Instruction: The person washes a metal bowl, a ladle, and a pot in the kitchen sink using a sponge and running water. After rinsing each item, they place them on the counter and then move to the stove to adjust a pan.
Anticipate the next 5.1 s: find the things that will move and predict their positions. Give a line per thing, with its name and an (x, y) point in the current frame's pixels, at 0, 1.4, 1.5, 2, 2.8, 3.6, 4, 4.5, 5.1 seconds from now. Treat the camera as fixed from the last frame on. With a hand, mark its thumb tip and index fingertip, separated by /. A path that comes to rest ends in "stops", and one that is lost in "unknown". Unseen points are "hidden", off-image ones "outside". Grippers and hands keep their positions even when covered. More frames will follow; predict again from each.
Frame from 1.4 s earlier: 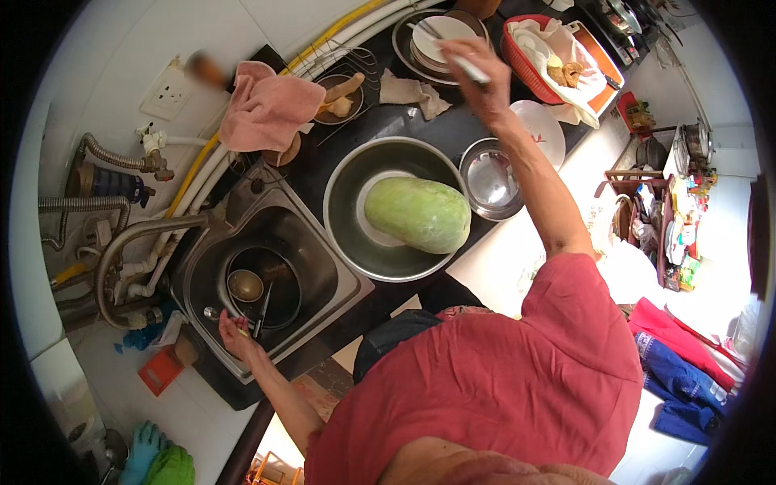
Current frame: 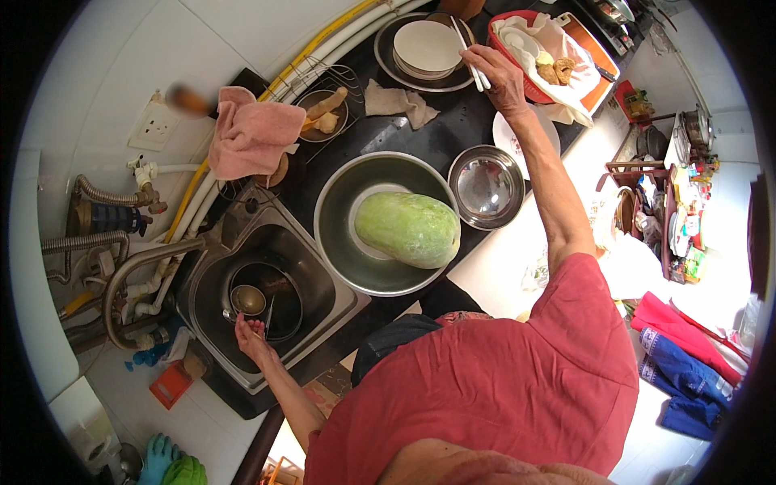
pair of chopsticks: (470, 56) (489, 67) (491, 70) (487, 69) stops
spoon with green handle: (244, 321) (249, 322) (249, 322) (248, 320) (246, 318) (318, 248) (408, 22) (421, 39) (365, 103)
left hand: (240, 320)/(240, 313) (243, 316)/(245, 309) (244, 316)/(245, 309) (243, 314)/(244, 307) (238, 312)/(239, 301) (311, 262)/(309, 248) (262, 304)/(255, 290) (261, 358)/(258, 351) (263, 329)/(259, 324)
right hand: (477, 70)/(467, 52) (482, 59)/(486, 56) (489, 63)/(493, 62) (488, 68)/(492, 67) (501, 83)/(503, 85) (318, 216)/(307, 203) (412, 30)/(406, 18) (427, 41)/(414, 28) (298, 293)/(282, 286)

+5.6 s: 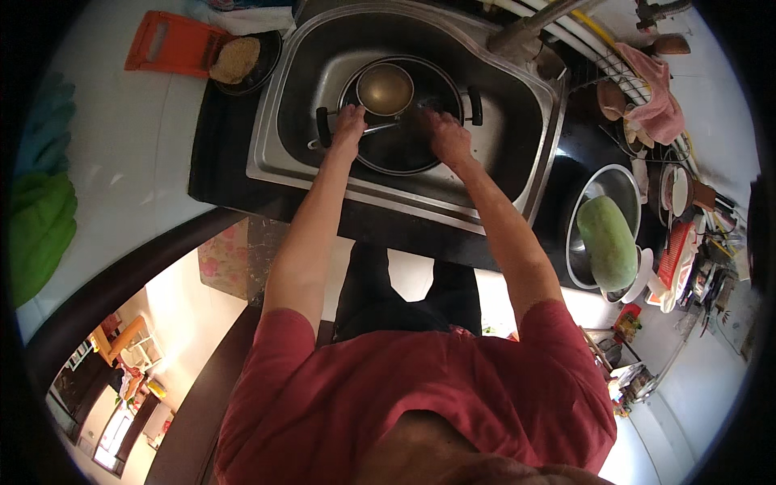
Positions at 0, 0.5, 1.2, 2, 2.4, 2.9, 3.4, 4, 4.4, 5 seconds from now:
small metal bowl: (384, 89) (394, 87) (390, 95) (379, 110) (372, 117) (358, 115) (364, 119) (380, 90) (387, 103) (368, 101)
brown scouring sponge: (424, 118) (394, 106) (396, 113) (377, 135) (378, 130) (412, 87) (365, 106) (399, 134) (422, 125) (421, 102)
left hand: (362, 105)/(355, 103) (376, 103)/(373, 101) (382, 98)/(363, 94) (364, 105)/(349, 99) (354, 103)/(359, 115) (346, 129)/(348, 124) (377, 122)/(376, 110) (392, 122)/(387, 113) (378, 111)/(353, 87) (352, 103)/(338, 92)
right hand: (435, 135)/(427, 109) (402, 121)/(399, 94) (384, 129)/(383, 114) (377, 153)/(368, 132) (380, 148)/(376, 134) (404, 87)/(407, 81) (372, 126)/(362, 110) (414, 102)/(392, 110) (412, 110)/(415, 106) (407, 110)/(410, 98)

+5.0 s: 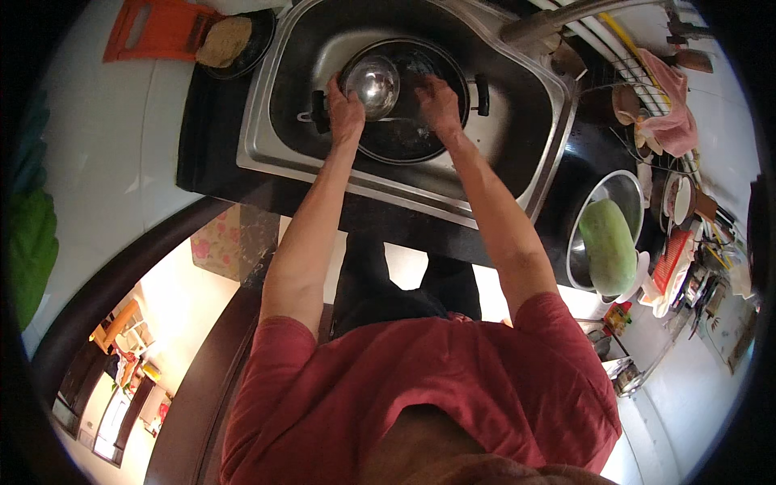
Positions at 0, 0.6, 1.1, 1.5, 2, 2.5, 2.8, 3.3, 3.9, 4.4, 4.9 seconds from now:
small metal bowl: (370, 86) (378, 94) (373, 92) (370, 92) (350, 94) (378, 89) (379, 83) (367, 99) (378, 106) (389, 121) (370, 77)
brown scouring sponge: (426, 87) (389, 117) (384, 107) (383, 108) (433, 95) (374, 118) (380, 116) (378, 118) (437, 78) (380, 82) (395, 97)
left hand: (351, 86)/(337, 74) (353, 79)/(349, 71) (354, 82)/(337, 71) (349, 83)/(335, 76) (332, 83)/(319, 82) (352, 74)/(337, 74) (364, 81)/(339, 71) (344, 80)/(336, 80) (372, 122)/(373, 116) (386, 120)/(386, 111) (374, 94)/(373, 86)
right hand: (410, 95)/(414, 82) (386, 131)/(381, 119) (384, 128)/(382, 118) (381, 127)/(380, 118) (419, 99)/(430, 84) (376, 133)/(364, 112) (371, 126)/(371, 110) (370, 140)/(375, 126) (417, 76)/(428, 69) (373, 99)/(368, 82) (380, 107)/(405, 79)

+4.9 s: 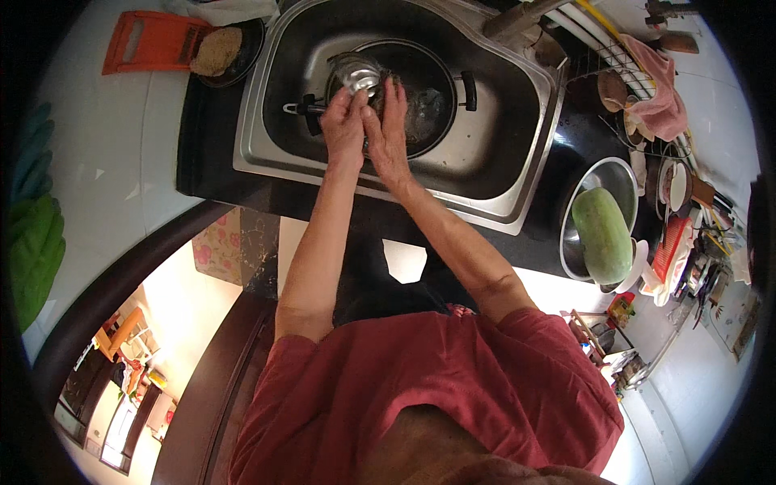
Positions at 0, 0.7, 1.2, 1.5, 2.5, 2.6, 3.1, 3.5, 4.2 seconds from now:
small metal bowl: (359, 79) (394, 87) (388, 83) (393, 88) (362, 34) (368, 29) (372, 18) (375, 16) (383, 34)
brown scouring sponge: (383, 97) (436, 90) (451, 92) (407, 104) (534, 69) (533, 71) (536, 76) (534, 73) (378, 65)
left hand: (364, 95)/(362, 87) (404, 131)/(394, 118) (359, 77)/(343, 75) (371, 69)/(354, 64) (334, 30)/(323, 31) (338, 18)/(338, 25) (333, 4)/(349, 14) (335, 3)/(347, 13) (348, 14)/(348, 22)
right hand: (368, 107)/(392, 79) (420, 93)/(428, 71) (433, 98)/(443, 76) (405, 127)/(400, 113) (539, 57)/(546, 61) (541, 59)/(546, 63) (549, 60)/(551, 63) (550, 61)/(548, 67) (385, 81)/(388, 58)

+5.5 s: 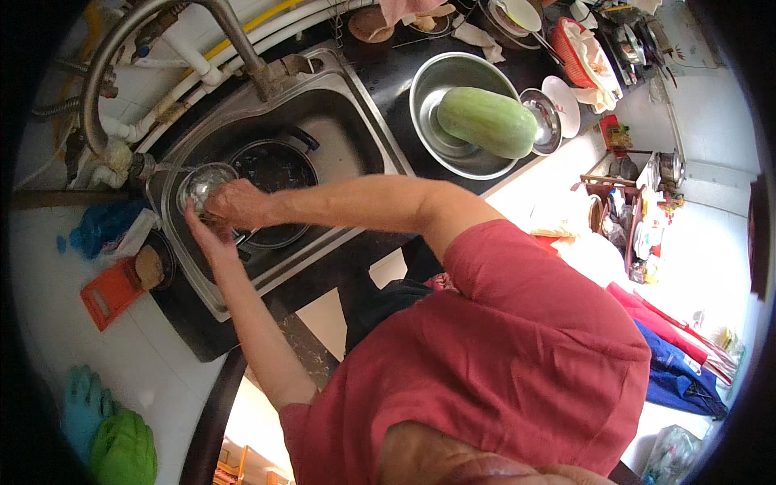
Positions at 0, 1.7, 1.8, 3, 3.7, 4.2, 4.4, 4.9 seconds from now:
small metal bowl: (209, 192) (193, 153) (193, 161) (273, 181) (339, 181) (525, 1) (530, 7) (522, 6)
brown scouring sponge: (216, 216) (304, 86) (303, 87) (293, 205) stops
left hand: (181, 205)/(196, 196) (189, 171)/(193, 166) (190, 176)/(194, 173) (263, 196)/(267, 197) (214, 211)/(200, 211) (243, 215)/(232, 212) (249, 216)/(239, 213) (259, 217)/(250, 215)
right hand: (226, 216)/(224, 210) (304, 86)/(308, 66) (303, 90)/(306, 70) (323, 167)/(312, 129) (331, 162)/(338, 167) (525, 14)/(526, 10) (523, 18)/(526, 16) (503, 7)/outside

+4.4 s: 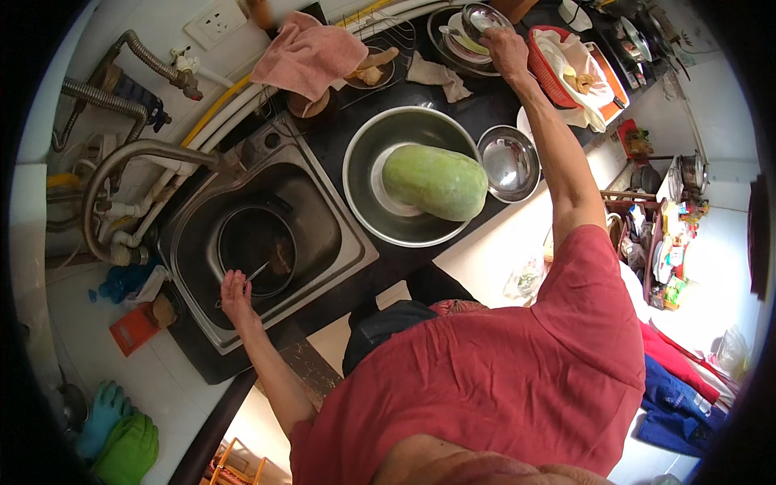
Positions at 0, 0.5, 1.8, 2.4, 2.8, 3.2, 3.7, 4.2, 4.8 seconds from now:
small metal bowl: (486, 24) (477, 26) (468, 35) stops
brown scouring sponge: (280, 258) (280, 258) (280, 258) (280, 258) (280, 258) (287, 250) (282, 225) (247, 299) (261, 261)
metal ladle with black handle: (253, 275) (253, 275) (253, 275) (253, 275) (242, 285) (244, 283) (252, 293) (251, 297) (256, 287)
left hand: (235, 276)/(230, 271) (243, 276)/(239, 272) (252, 280)/(250, 275) (234, 310)/(231, 305) (244, 299)/(235, 295) (237, 295)/(229, 284) (253, 305)/(247, 304) (238, 294)/(241, 283) (250, 293)/(255, 285)
right hand: (482, 39)/(486, 36) (459, 32)/(465, 18) (451, 27)/(455, 19) (461, 15)/outside (290, 259)/(282, 247) (284, 258)/(283, 244) (283, 229)/(279, 221) (264, 305)/(244, 295) (271, 262)/(263, 256)

